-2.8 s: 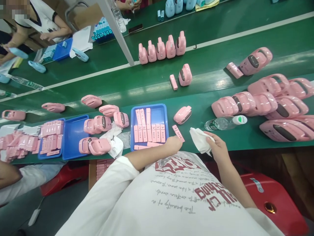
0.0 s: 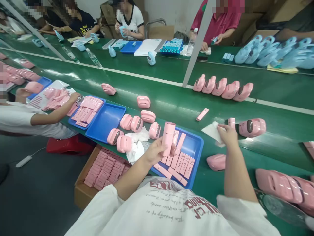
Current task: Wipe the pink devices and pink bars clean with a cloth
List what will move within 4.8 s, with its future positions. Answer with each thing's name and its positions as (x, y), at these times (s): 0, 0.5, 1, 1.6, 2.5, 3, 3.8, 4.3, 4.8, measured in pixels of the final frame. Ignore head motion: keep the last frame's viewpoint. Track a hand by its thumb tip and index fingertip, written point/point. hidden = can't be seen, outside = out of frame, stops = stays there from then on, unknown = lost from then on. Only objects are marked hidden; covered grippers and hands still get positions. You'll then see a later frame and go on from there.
white cloth: (213, 132) (221, 159) (202, 109) (200, 113) (194, 122) (173, 135) (197, 177) (210, 177) (217, 170)
pink device with handle: (216, 162) (215, 163) (198, 110) (210, 112) stops
pink bar: (202, 115) (202, 115) hidden hidden (217, 122) stops
pink bar: (168, 138) (175, 147) (169, 139) (165, 130) (174, 138) (180, 150) (191, 170) (215, 164) (204, 157)
left hand: (170, 147)/(175, 139) (175, 139)/(182, 144) (169, 135)/(171, 137) (164, 128)/(171, 128) (167, 126)/(180, 133) unknown
right hand: (217, 128)/(216, 127) (220, 153)/(222, 149) (203, 107)/(206, 101) unknown

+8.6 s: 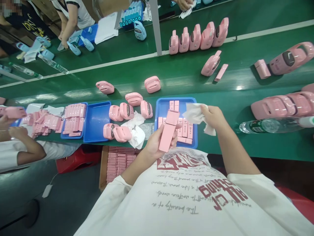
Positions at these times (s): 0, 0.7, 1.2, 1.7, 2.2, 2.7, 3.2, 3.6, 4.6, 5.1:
white cloth: (197, 115) (164, 127) (190, 126) (195, 131) (209, 126) (198, 106) (199, 104) hidden hidden hidden
pink bar: (169, 130) (168, 143) (171, 128) (196, 115) (205, 112) stops
pink device with handle: (153, 84) (153, 84) (153, 84) (153, 84) (160, 78) (181, 76) (192, 108) (188, 115) hidden hidden
left hand: (165, 121)/(180, 127) (163, 122)/(170, 123) (166, 116)/(176, 120) (176, 107)/(173, 102) (157, 80)/(154, 81) (163, 84)/(165, 88) (176, 110)/(184, 111) (169, 113)/(179, 112) (165, 124)/(175, 116) (164, 120)/(166, 110)
right hand: (199, 103)/(203, 116) (170, 136)/(160, 131) (189, 113)/(188, 120) (192, 122)/(192, 120) (209, 119)/(210, 116) (211, 99)/(200, 96) (203, 110)/(198, 103) unknown

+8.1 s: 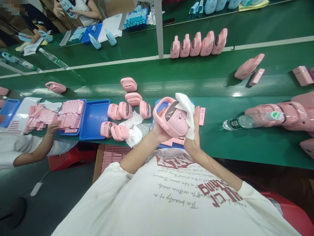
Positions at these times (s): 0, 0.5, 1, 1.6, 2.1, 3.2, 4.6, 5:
white cloth: (187, 111) (193, 116) (201, 114) (205, 111) (213, 113) (213, 117) (195, 97) (187, 89)
pink bar: (202, 116) (202, 116) hidden hidden hidden hidden (192, 87) (185, 81)
pink device with handle: (171, 118) (184, 132) (186, 122) (187, 130) (189, 128) (198, 126) (176, 75) (176, 75)
pink device with handle: (129, 85) (129, 85) (129, 85) (129, 85) (129, 85) (129, 85) (141, 83) (145, 84)
left hand: (168, 107)/(182, 110) (183, 120)/(193, 127) (181, 134)/(174, 117) (176, 142)/(181, 128) (174, 131)/(181, 124) (196, 140)/(192, 118) (150, 80)/(149, 74) (143, 82)/(144, 81)
right hand: (188, 126)/(196, 109) (189, 114)/(182, 116) (196, 116)/(195, 113) (216, 117)/(189, 113) (218, 121)/(197, 111) (207, 121)/(205, 117) (190, 92)/(192, 92) (188, 82)/(185, 85)

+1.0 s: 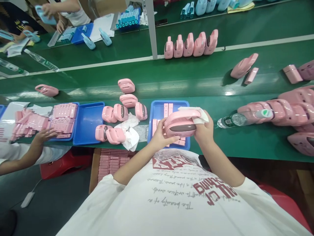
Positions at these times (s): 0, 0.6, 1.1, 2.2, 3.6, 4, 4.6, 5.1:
white cloth: (196, 115) (200, 112) (208, 114) (208, 117) (190, 97) (182, 89) (181, 117) (297, 108)
pink bar: hidden hidden hidden hidden (187, 87) (179, 81) stops
pink device with handle: (182, 124) (183, 132) (185, 130) (194, 127) (171, 76) stops
pink device with handle: (126, 86) (126, 86) (126, 86) (126, 86) (136, 84) (140, 85) (171, 124) (168, 128)
left hand: (177, 136)/(170, 118) (173, 144)/(177, 129) (170, 134)/(178, 125) (193, 141)/(188, 119) (145, 81)/(143, 75) (138, 83)/(139, 82) (167, 117)/(164, 113) (167, 120)/(175, 122)
right hand: (191, 116)/(190, 114) (211, 118)/(184, 115) (213, 122)/(192, 112) (202, 121)/(200, 117) (185, 92)/(187, 93) (182, 82)/(180, 86) (178, 118)/(173, 118) (287, 109)/(285, 105)

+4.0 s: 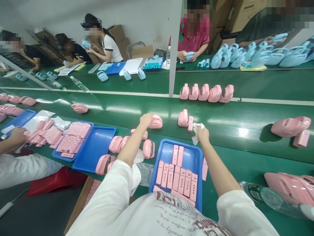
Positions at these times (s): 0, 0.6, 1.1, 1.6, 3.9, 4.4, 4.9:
white cloth: (197, 133) (195, 171) outside (295, 198) (288, 187) (212, 216) (181, 207)
pink device with handle: (154, 121) (183, 189) (183, 210) (183, 213) outside outside (174, 221)
left hand: (153, 119)/(153, 118) (179, 172)/(175, 161) (180, 187)/(188, 185) (183, 214)/(176, 169) (174, 229)/(192, 227) (179, 216)/(189, 212) (181, 196)/(178, 210)
right hand: (198, 127)/(195, 129) (190, 172)/(185, 168) outside (297, 202)/(302, 194) (287, 194)/(286, 184) (219, 225)/(210, 209) outside/(160, 231)

